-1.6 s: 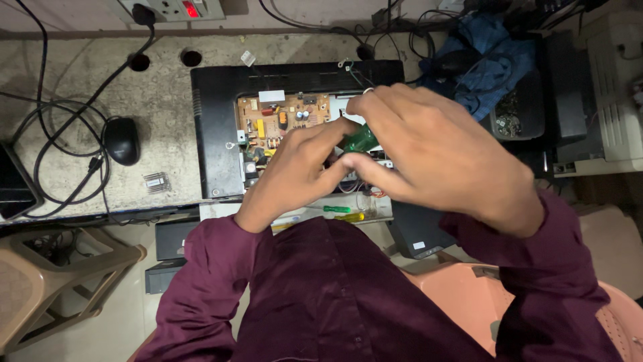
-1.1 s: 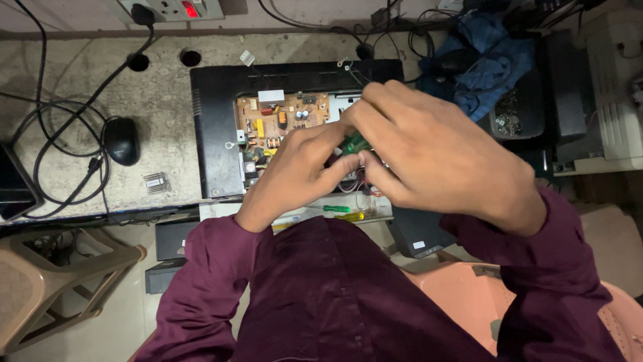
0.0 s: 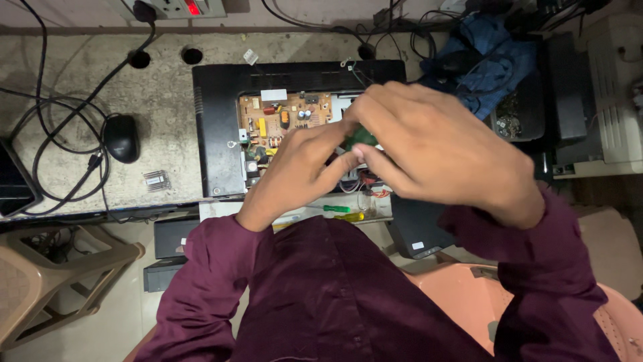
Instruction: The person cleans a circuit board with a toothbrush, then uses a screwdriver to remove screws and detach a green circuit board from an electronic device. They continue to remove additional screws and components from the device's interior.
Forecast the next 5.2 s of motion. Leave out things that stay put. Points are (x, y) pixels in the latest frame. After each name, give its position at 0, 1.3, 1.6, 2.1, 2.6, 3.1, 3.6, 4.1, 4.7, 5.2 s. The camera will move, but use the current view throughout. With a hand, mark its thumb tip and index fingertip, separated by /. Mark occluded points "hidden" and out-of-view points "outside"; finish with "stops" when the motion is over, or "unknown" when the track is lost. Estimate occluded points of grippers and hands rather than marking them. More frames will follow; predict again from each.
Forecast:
left hand: (357, 157)/(357, 130) (356, 160)/(354, 135) (353, 160)/(355, 133) (350, 163)/(354, 134) (353, 162)/(344, 136) (355, 160)/(350, 138) (355, 157)/(349, 132) (356, 164)/(352, 133) (356, 167)/(353, 141) (352, 169)/(356, 135)
right hand: (360, 150)/(367, 122) (362, 159)/(369, 118) (347, 151)/(367, 121) (348, 158)/(370, 122) (343, 162)/(372, 117) (361, 156)/(371, 119) (363, 157)/(366, 117) (363, 161)/(363, 127) (362, 169)/(367, 129) (349, 157)/(368, 128)

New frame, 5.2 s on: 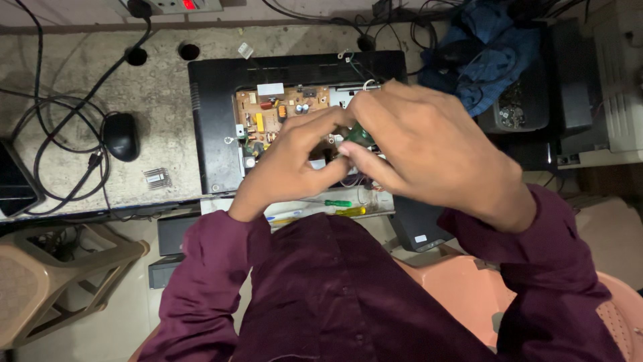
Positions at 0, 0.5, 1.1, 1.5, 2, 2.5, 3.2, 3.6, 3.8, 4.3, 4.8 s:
large green-handled screwdriver: (357, 136) (357, 141) (360, 139) (362, 140) (370, 137) (395, 133) (413, 134) (444, 134) (490, 142) (532, 175) (393, 231)
left hand: (350, 161)/(355, 126) (353, 160)/(347, 127) (353, 163)/(349, 133) (350, 162)/(355, 132) (323, 157)/(335, 138) (333, 158)/(340, 144) (334, 155)/(341, 148) (335, 153)/(338, 150) (343, 153)/(343, 145) (347, 196)/(350, 188) (344, 208)/(347, 200)
right hand: (346, 149)/(366, 118) (339, 171)/(367, 121) (349, 158)/(366, 119) (342, 157)/(365, 116) (360, 151)/(379, 116) (387, 142)/(407, 106) (405, 144)/(432, 111) (439, 144)/(463, 110) (508, 149)/(533, 118) (611, 156)/(584, 145) (351, 218)/(361, 203)

